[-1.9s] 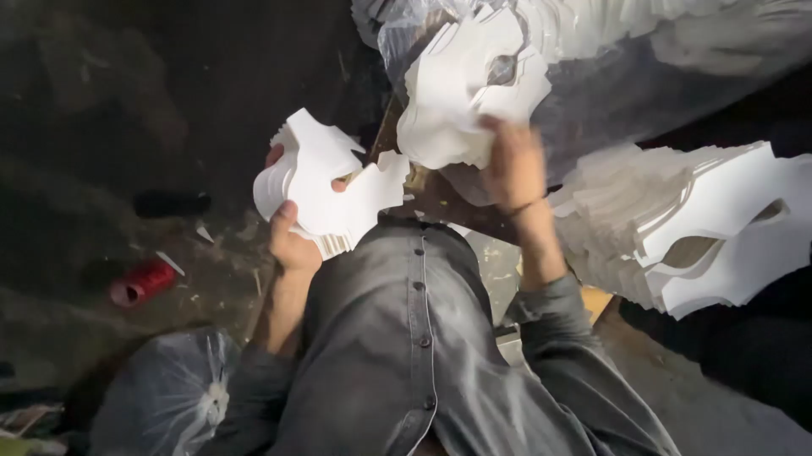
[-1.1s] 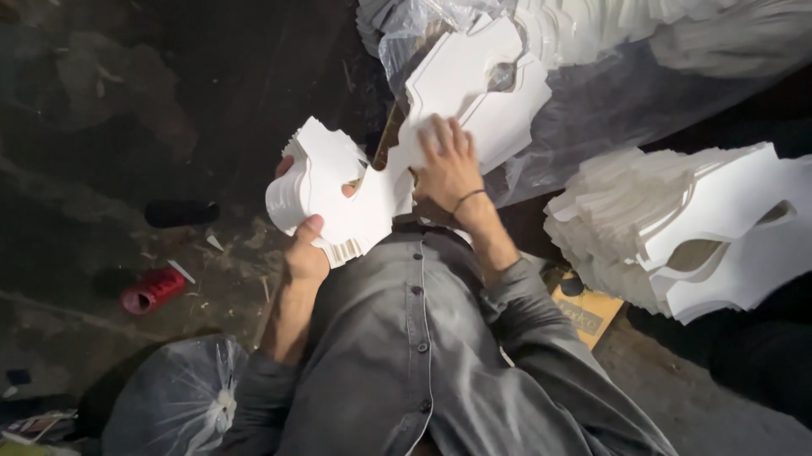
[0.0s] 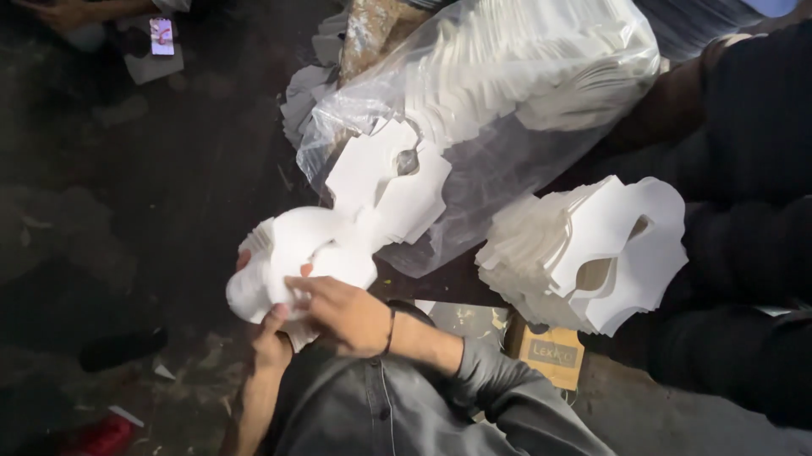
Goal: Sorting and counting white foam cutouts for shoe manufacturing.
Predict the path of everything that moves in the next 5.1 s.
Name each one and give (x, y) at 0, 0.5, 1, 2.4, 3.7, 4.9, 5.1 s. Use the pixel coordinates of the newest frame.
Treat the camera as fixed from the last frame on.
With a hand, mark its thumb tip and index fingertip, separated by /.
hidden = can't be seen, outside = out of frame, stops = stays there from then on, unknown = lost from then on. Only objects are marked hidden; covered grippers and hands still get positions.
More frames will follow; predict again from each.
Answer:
bundle of white foam cutouts: (285, 279) (282, 291) (278, 288) (264, 300) (277, 285) (275, 281) (279, 288)
white foam cutout: (387, 177) (389, 183) (367, 178) hidden hidden hidden hidden
left hand: (275, 310)/(245, 255) (264, 313)/(254, 275) (260, 310)/(236, 254) (259, 320)/(241, 264) (273, 331)/(256, 265) (270, 316)/(251, 263) (267, 322)/(243, 267)
right hand: (329, 319)/(302, 276) (387, 221)/(376, 208) (377, 240)/(363, 220) (321, 300)/(299, 288) (296, 338)/(293, 323) (327, 295)/(318, 275) (354, 238)/(356, 216)

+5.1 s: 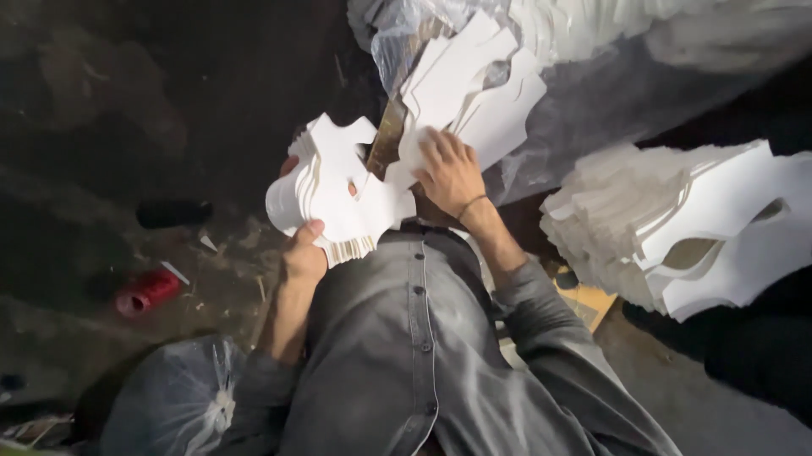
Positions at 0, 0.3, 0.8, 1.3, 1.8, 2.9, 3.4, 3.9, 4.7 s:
bundle of white foam cutouts: (332, 193) (335, 192) (333, 192) (348, 186) (352, 197) (392, 228) (320, 212) (329, 181) (320, 178)
white foam cutout: (469, 101) (468, 95) (401, 149) (380, 180) hidden hidden hidden hidden hidden
white foam cutout: hidden hidden hidden (483, 97) (483, 97) (483, 97) (483, 97) (485, 103) (476, 186)
left hand: (317, 225)/(297, 163) (319, 228)/(302, 159) (323, 230)/(312, 159) (327, 229)/(336, 192) (351, 247)/(340, 161) (376, 301)/(392, 214) (278, 243)/(295, 198) (290, 226)/(305, 163) (304, 219)/(303, 138)
right hand: (417, 155)/(424, 131) (495, 130)/(494, 117) (468, 167)/(470, 144) (384, 207)/(385, 171) (394, 205)/(385, 190) (500, 131)/(503, 130) (506, 176)/(504, 172) (464, 112)/(497, 84) (497, 249)/(492, 202)

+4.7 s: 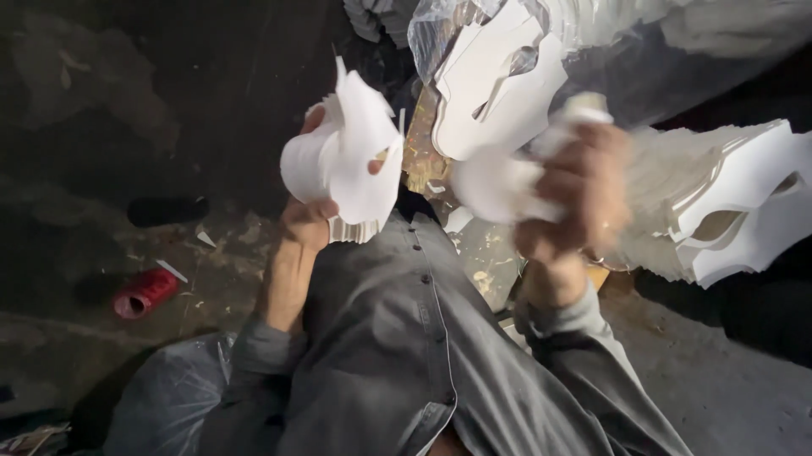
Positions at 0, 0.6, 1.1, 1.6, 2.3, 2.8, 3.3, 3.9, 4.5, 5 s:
bundle of white foam cutouts: (345, 162) (377, 173) (363, 151) (357, 165) (350, 159) (350, 166) (365, 166) (372, 170) (365, 170) (375, 147)
white foam cutout: (527, 165) (417, 141) hidden hidden hidden hidden hidden hidden hidden hidden
white foam cutout: hidden hidden hidden (520, 85) (404, 108) (363, 158) hidden hidden hidden hidden
white foam cutout: hidden hidden hidden hidden (510, 85) (499, 93) (569, 92) hidden hidden hidden
white foam cutout: hidden hidden hidden hidden hidden hidden hidden (516, 101) (416, 122) (394, 129)
left hand: (333, 205)/(324, 121) (335, 198)/(348, 128) (343, 194)/(361, 136) (316, 185)/(326, 119) (352, 190)/(341, 114) (324, 185)/(321, 119) (351, 190)/(347, 132) (350, 189)/(345, 124) (365, 193)/(358, 122) (361, 189)/(353, 122)
right hand: (541, 230)/(539, 182) (417, 133)/(435, 101) (403, 209)/(390, 184) (466, 154)/(480, 124) (386, 198)/(385, 165) (505, 133)/(503, 128) (578, 143)/(567, 138) (454, 173)/(461, 139) (403, 202)/(398, 171) (391, 228)/(374, 181)

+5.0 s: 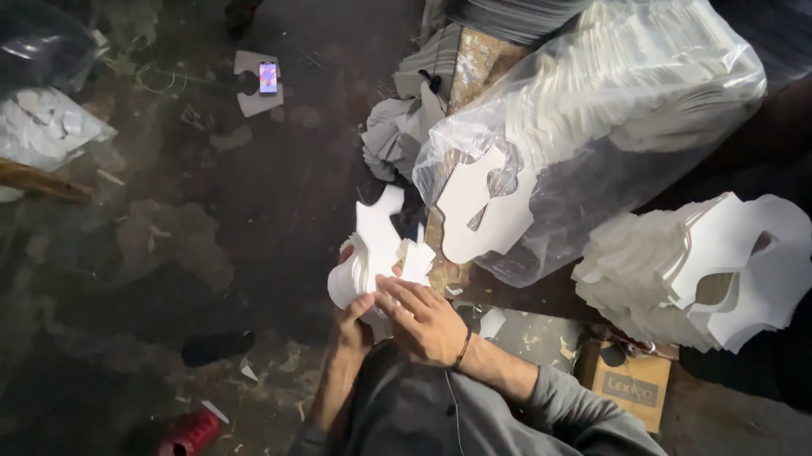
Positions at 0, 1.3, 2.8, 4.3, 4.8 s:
bundle of white foam cutouts: (374, 263) (372, 277) (361, 272) (372, 276) (375, 288)
left hand: (367, 300)/(355, 247) (364, 301)/(349, 249) (339, 320)/(354, 306) (306, 286)/(347, 248) (302, 294)/(345, 257)
right hand: (398, 329)/(377, 291) (432, 290)/(423, 257) (392, 309)/(389, 284) (396, 336)/(395, 300) (453, 274)/(453, 239)

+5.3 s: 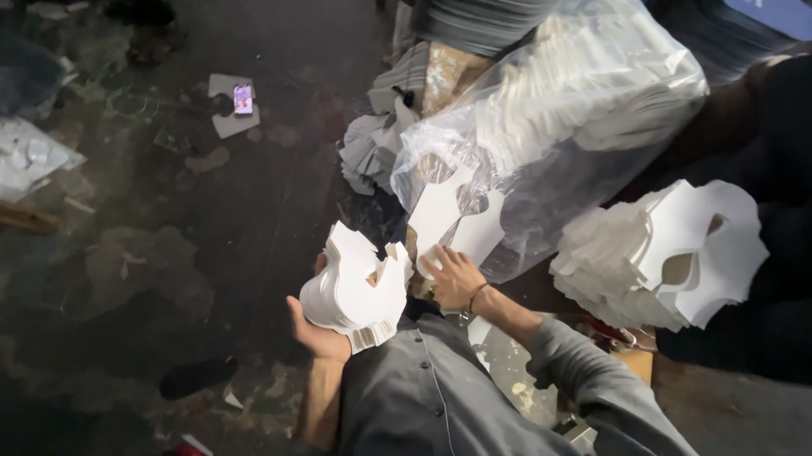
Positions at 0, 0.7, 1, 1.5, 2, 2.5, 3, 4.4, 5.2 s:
bundle of white foam cutouts: (359, 291) (355, 291) (355, 297) (360, 293) (371, 282) (417, 328) (432, 256) (487, 251) (630, 284)
white foam cutout: (454, 225) (454, 242) (458, 246) (409, 261) (396, 268) hidden hidden hidden hidden
left hand: (286, 294)/(324, 258) (283, 298)/(321, 260) (283, 303)/(319, 265) (290, 302)/(338, 266) (300, 300)/(349, 271) (323, 344)/(388, 307) (385, 320)/(383, 247) (458, 189)/(470, 185) (640, 268)/(614, 249)
right hand: (440, 289)/(420, 256) (443, 307)/(431, 287) (478, 275)/(471, 267) (357, 314)/(349, 289) (366, 306)/(344, 278) (459, 324)/(396, 271) (478, 279)/(490, 230) (540, 289)/(572, 255) (692, 332)/(677, 319)

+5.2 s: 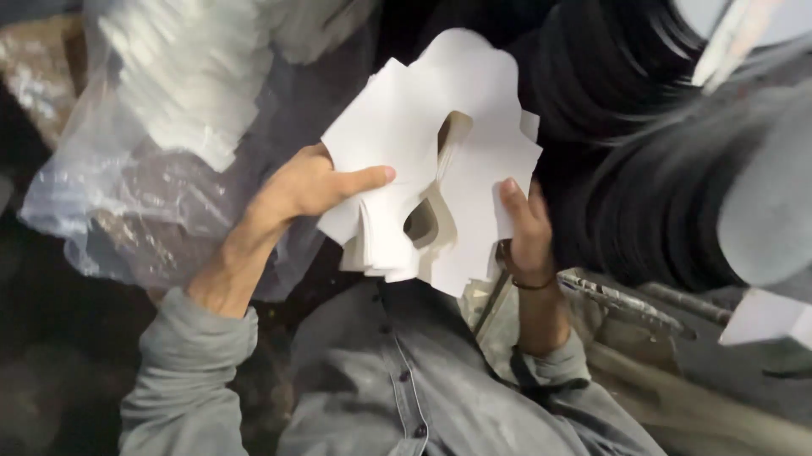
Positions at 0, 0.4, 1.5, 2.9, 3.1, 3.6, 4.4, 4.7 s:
bundle of white foam cutouts: (431, 165) (463, 146) (466, 132) (420, 99) stops
clear plastic bag of foam cutouts: (190, 127) (190, 127) (190, 127) (234, 121) (249, 108) (271, 74) (276, 24) (262, 16)
left hand: (387, 175)/(376, 147) (438, 192)/(376, 54) (457, 238)/(347, 156) (209, 304)/(182, 262) (208, 309)/(184, 272) (244, 241)/(217, 210) (236, 223)/(208, 197) (245, 220)/(210, 187)
right hand: (512, 186)/(504, 168) (459, 218)/(568, 148) (484, 199)/(526, 93) (244, 198)/(223, 183) (268, 104)/(272, 60) (309, 110)/(327, 90) (317, 78)/(313, 62) (278, 46)/(266, 26)

